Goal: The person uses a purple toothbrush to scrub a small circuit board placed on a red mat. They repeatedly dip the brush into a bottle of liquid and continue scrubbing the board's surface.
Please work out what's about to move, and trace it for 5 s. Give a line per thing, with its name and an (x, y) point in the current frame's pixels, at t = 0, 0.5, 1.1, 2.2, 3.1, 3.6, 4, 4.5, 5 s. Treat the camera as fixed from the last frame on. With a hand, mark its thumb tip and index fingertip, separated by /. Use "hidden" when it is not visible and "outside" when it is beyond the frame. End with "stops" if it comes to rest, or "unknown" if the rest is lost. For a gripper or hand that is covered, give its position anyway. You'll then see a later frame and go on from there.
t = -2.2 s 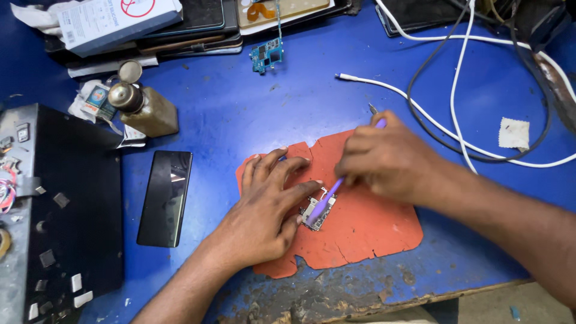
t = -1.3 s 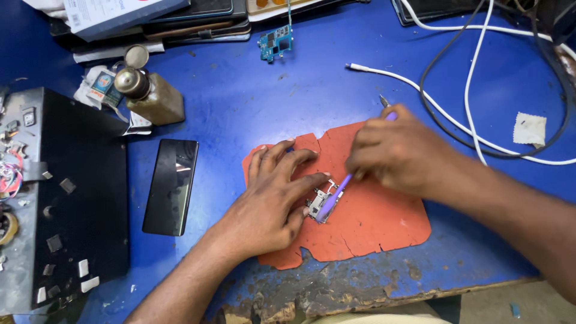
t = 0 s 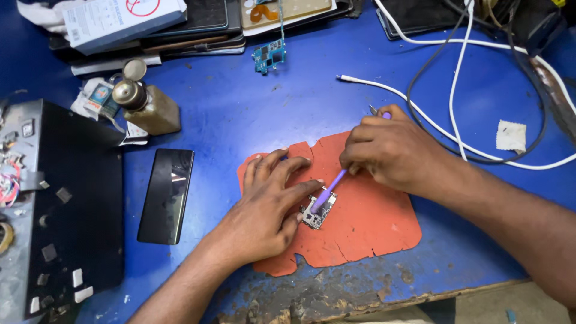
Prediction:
purple toothbrush: (337, 181) (328, 199) (328, 198) (142, 66) (174, 50) (339, 179) (351, 179) (338, 190) (334, 193)
right hand: (352, 174)/(341, 175) (353, 182)/(341, 182) (353, 181)/(346, 179) (180, 57)/(163, 57) (219, 43)/(192, 40) (365, 164)/(353, 160) (375, 173)/(361, 166) (372, 182)/(357, 175) (364, 185)/(352, 177)

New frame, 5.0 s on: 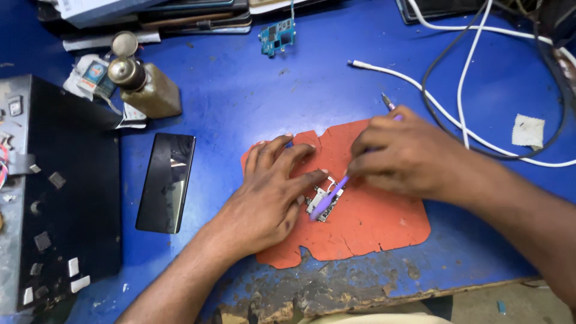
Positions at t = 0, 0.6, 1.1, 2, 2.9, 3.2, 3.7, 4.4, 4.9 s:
purple toothbrush: (339, 186) (339, 190) (353, 176) (345, 176) (342, 179) (344, 173) (343, 176) (350, 167) (337, 190)
right hand: (371, 179)/(359, 170) (374, 180)/(360, 171) (383, 173)/(371, 168) (376, 174)/(366, 168) (385, 168)/(356, 172) (386, 162)/(358, 165) (383, 167)/(356, 171) (384, 155)/(357, 158) (380, 172)/(360, 173)

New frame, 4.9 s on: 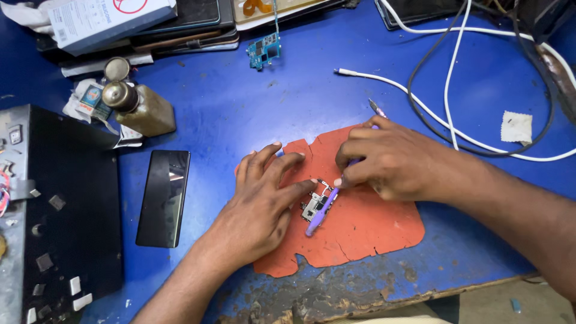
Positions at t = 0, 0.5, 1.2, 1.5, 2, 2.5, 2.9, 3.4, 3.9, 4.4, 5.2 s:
purple toothbrush: (330, 198) (345, 174) (334, 186) (335, 183) (344, 176) (335, 191) (335, 190) (344, 175) (340, 179) (331, 190) (348, 178)
right hand: (371, 178)/(351, 180) (380, 159)/(353, 164) (376, 167)/(356, 171) (370, 171)/(349, 172) (374, 170)/(349, 173) (379, 172)/(359, 175) (377, 171)/(359, 175) (378, 165)/(354, 168) (380, 174)/(351, 175) stops

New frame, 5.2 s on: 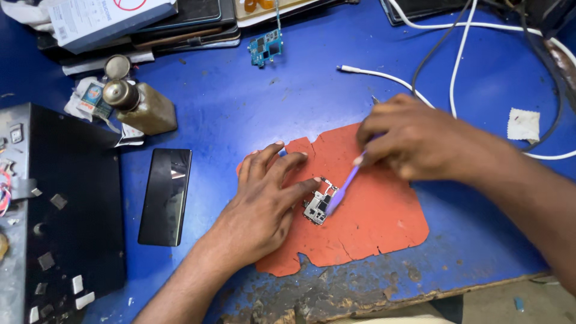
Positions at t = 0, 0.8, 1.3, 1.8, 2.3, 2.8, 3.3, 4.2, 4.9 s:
purple toothbrush: (350, 177) (336, 186) (340, 172) (327, 190) (328, 187) (343, 173) (329, 196) (341, 176) (336, 192)
right hand: (380, 170)/(355, 173) (386, 171)/(358, 170) (367, 164)/(346, 167) (371, 177)/(345, 180) (366, 177)/(344, 179) (376, 167)/(352, 170) (373, 178)/(352, 178) (377, 168)/(349, 167) (383, 171)/(353, 176)

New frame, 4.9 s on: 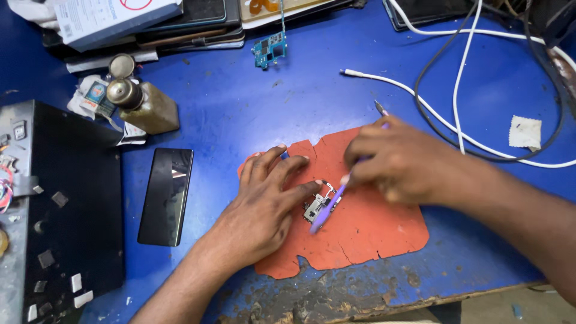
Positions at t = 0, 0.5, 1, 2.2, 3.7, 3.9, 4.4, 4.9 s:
purple toothbrush: (337, 195) (352, 178) (343, 193) (348, 173) (345, 178) (331, 196) (346, 173) (331, 193)
right hand: (384, 176)/(354, 179) (384, 165)/(356, 170) (381, 175)/(362, 175) (374, 166)/(353, 166) (372, 171)/(351, 173) (370, 182)/(355, 181) (375, 162)/(350, 165) (373, 181)/(349, 183)

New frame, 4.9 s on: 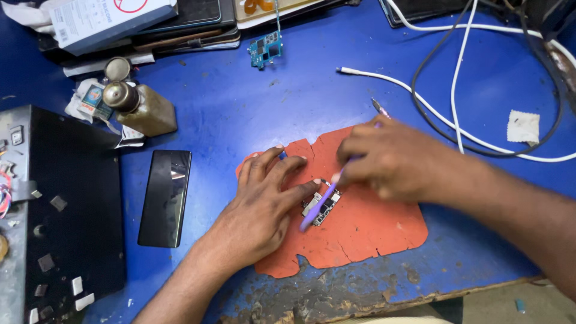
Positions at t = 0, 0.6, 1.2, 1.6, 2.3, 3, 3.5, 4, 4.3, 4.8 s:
purple toothbrush: (328, 193) (328, 188) (329, 196) (342, 177) (347, 179) (339, 192) (353, 170) (334, 194) (333, 195) (344, 182)
right hand: (371, 180)/(347, 182) (364, 178)/(349, 180) (373, 181)/(349, 182) (373, 173)/(349, 173) (375, 167)/(353, 168) (388, 171)/(358, 176) (385, 158)/(359, 162) (380, 179)/(347, 181) (385, 181)/(354, 181) (387, 176)/(354, 173)

